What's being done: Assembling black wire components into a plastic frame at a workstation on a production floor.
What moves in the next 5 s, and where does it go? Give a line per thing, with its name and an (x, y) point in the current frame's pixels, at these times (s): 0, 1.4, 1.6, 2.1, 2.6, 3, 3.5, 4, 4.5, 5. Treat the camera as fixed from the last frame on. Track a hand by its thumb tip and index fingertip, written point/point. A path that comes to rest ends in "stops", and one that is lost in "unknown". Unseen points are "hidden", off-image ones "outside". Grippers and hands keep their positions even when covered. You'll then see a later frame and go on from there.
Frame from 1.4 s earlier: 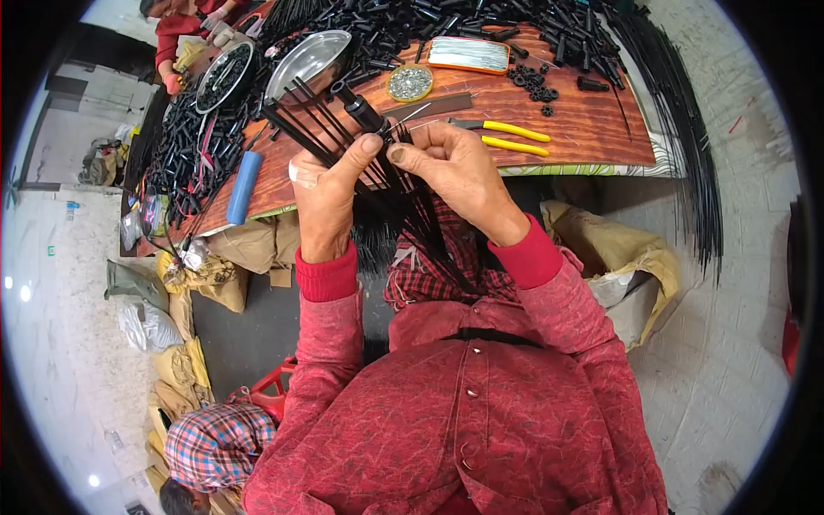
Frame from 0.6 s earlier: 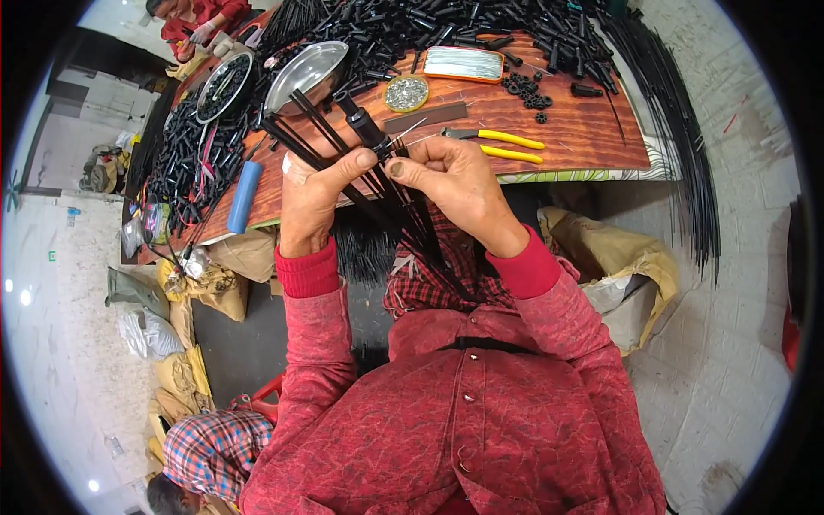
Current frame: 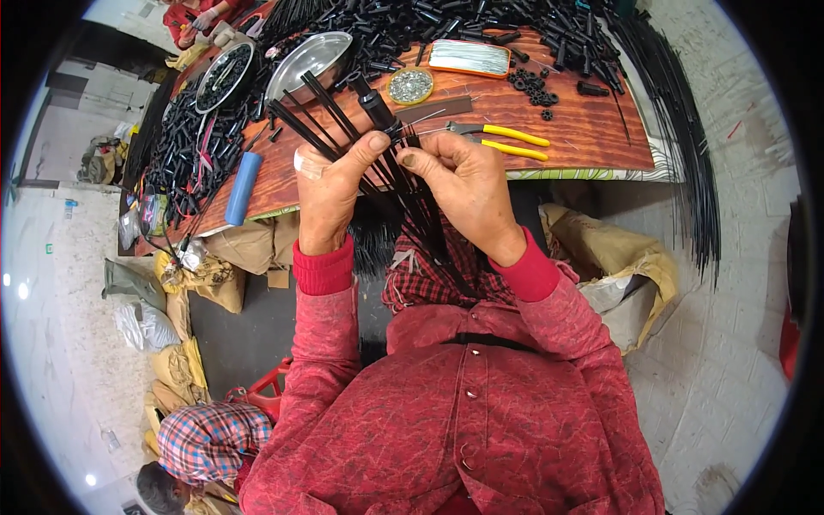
right hand: (410, 156)/(410, 155) (396, 153)/(407, 168) (394, 159)/(405, 173) (398, 159)/(402, 156) (400, 157)/(407, 159) (399, 161)/(401, 158) (406, 156)/(407, 159) (398, 149)/(411, 155) (417, 146)/(421, 153) (414, 149)/(418, 156)

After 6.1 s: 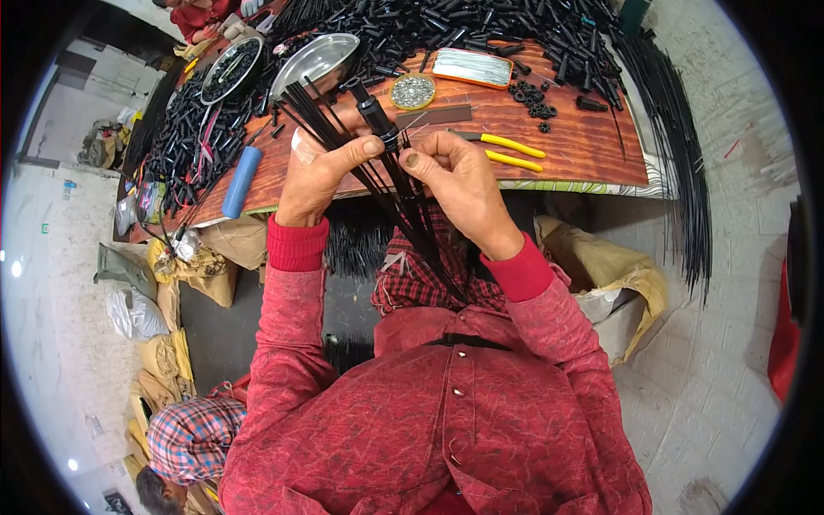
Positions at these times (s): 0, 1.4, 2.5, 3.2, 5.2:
left hand: (382, 141)/(383, 115) (367, 148)/(370, 127) (362, 144)/(374, 128) (367, 156)/(365, 130) (391, 137)/(386, 112)
right hand: (403, 154)/(408, 163) (389, 168)/(402, 171) (386, 166)/(397, 171) (379, 170)/(390, 171) (407, 154)/(415, 154)

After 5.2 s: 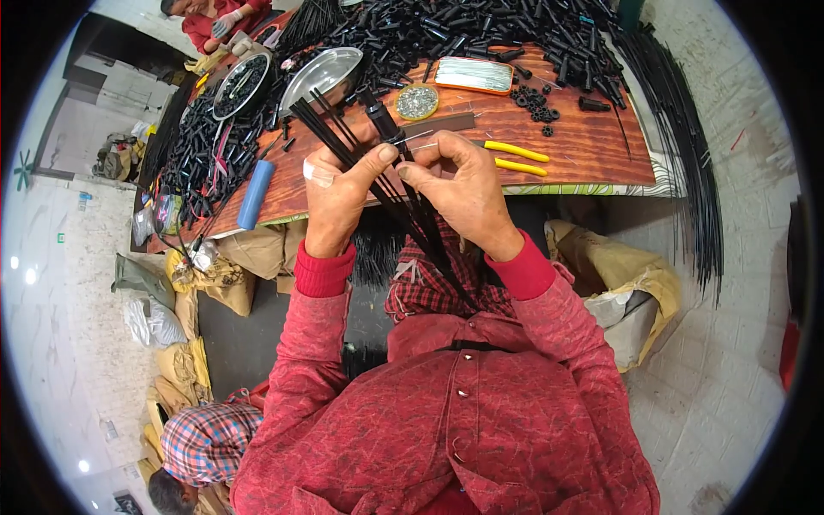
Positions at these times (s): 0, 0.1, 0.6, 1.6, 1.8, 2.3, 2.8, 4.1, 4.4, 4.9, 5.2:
black umbrella rib and shaft assembly: (400, 196) (399, 199) (395, 201) (401, 197) (402, 198) (397, 201) (390, 207) (394, 214) (392, 223) (390, 218) (389, 214)
left hand: (391, 150)/(386, 126) (387, 153)/(383, 130) (380, 156)/(375, 128) (382, 154)/(384, 130) (382, 154)/(385, 127) (377, 154)/(383, 132) (378, 164)/(369, 134) (387, 171)/(379, 137) (386, 181)/(378, 143) stops
right hand: (409, 166)/(417, 165) (405, 172)/(412, 170) (401, 169)/(405, 177) (411, 164)/(416, 172) (408, 165)/(414, 171) (400, 169)/(411, 172) (392, 174)/(404, 179) (398, 184)/(409, 186) (396, 193)/(402, 184) stops

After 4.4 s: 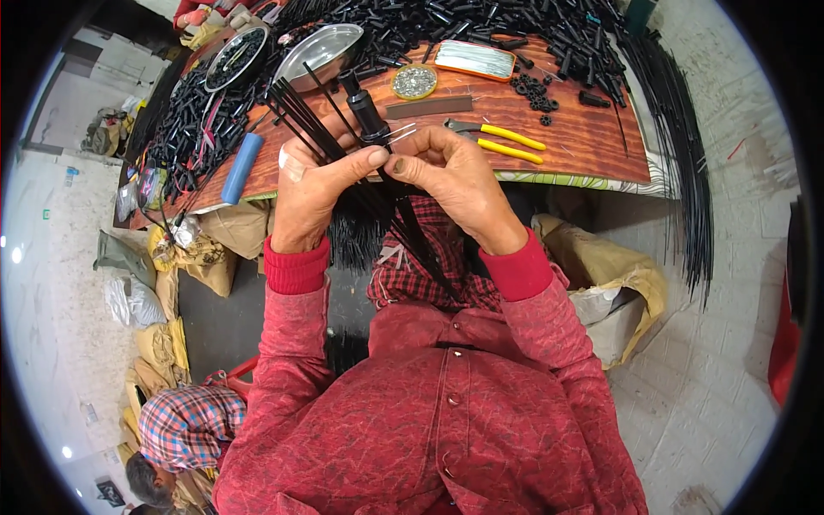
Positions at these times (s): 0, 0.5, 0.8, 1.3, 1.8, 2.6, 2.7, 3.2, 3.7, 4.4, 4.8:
black umbrella rib and shaft assembly: (385, 196) (382, 191) (383, 186) (379, 178) (382, 174) (386, 177) (385, 178) (387, 188) (385, 185) (372, 175) (367, 174)
left hand: (382, 151)/(377, 112) (380, 146)/(380, 108) (377, 150)/(375, 112) (371, 128)/(377, 98) (381, 135)/(382, 102) (381, 137)/(383, 105) (378, 139)/(380, 107) (380, 151)/(381, 114) (382, 145)/(380, 113) (354, 140)/(357, 108) (360, 142)/(357, 110)
right hand: (391, 165)/(397, 157) (388, 162)/(395, 159) (392, 165)/(396, 157) (385, 152)/(396, 146) (391, 150)/(399, 144) (395, 149)/(401, 144) (393, 151)/(399, 147) (390, 162)/(406, 153) (391, 161)/(403, 151) (375, 179)/(391, 168) (381, 171)/(392, 163)

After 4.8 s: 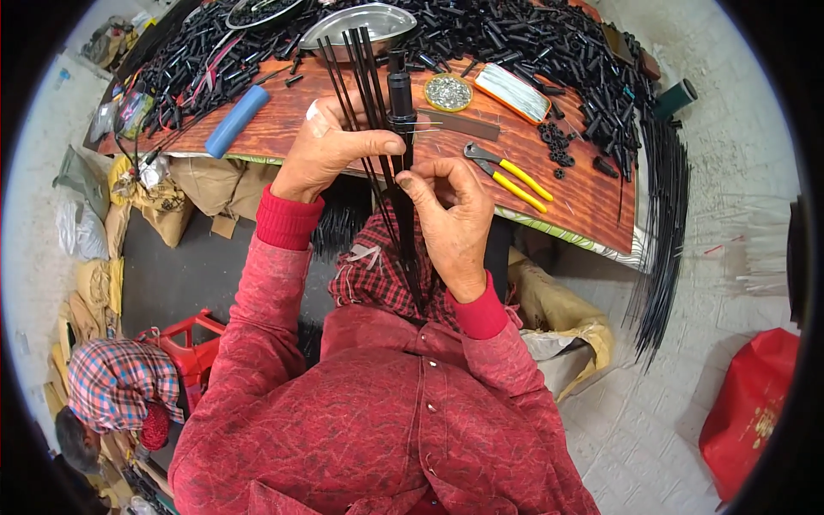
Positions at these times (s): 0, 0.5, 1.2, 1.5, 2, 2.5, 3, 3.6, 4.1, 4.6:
black umbrella rib and shaft assembly: (393, 178) (396, 172) (397, 175) (399, 176) (395, 175) (348, 175) (330, 172) (373, 156) (392, 175) (294, 238)
left hand: (399, 143)/(404, 107) (407, 145)/(411, 107) (404, 152)/(410, 114) (417, 153)/(422, 116) (404, 150)/(413, 110) (322, 152)/(355, 92) (308, 155)/(330, 106) (367, 117)/(370, 92) (383, 136)/(381, 106) (249, 199)/(242, 157)
right hand: (407, 178)/(420, 174) (413, 170)/(418, 167) (403, 171)/(415, 159) (411, 171)/(417, 165) (406, 173)/(412, 165) (369, 166)/(377, 173) (346, 171)/(359, 165) unknown

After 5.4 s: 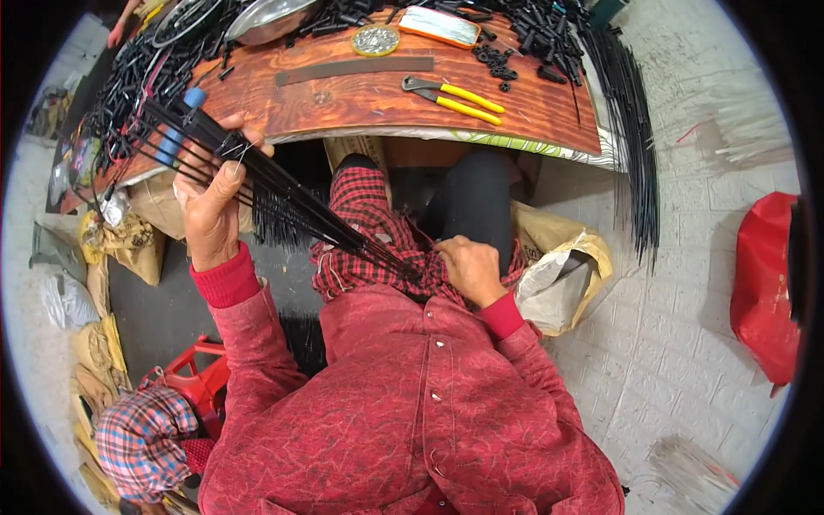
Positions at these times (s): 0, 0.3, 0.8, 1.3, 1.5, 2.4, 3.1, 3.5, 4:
black umbrella rib and shaft assembly: (277, 196) (298, 192) (344, 220) (326, 236) (327, 240) (323, 233) (285, 251) (278, 240) (281, 232)
left hand: (240, 166)/(229, 114) (255, 159)/(238, 101) (323, 178)/(300, 112) (300, 212)/(260, 126) (296, 219)/(272, 146) (291, 186)/(279, 130) (253, 221)/(255, 139) (244, 218)/(238, 159) (259, 206)/(243, 167)
right hand: (445, 254)/(443, 252) (433, 272)/(435, 270) (416, 271)/(412, 266) (409, 267)/(407, 263) (411, 266)/(410, 264) (416, 264)/(416, 264) (410, 262)/(407, 254) (304, 252)/(306, 211) (300, 213)/(285, 217)

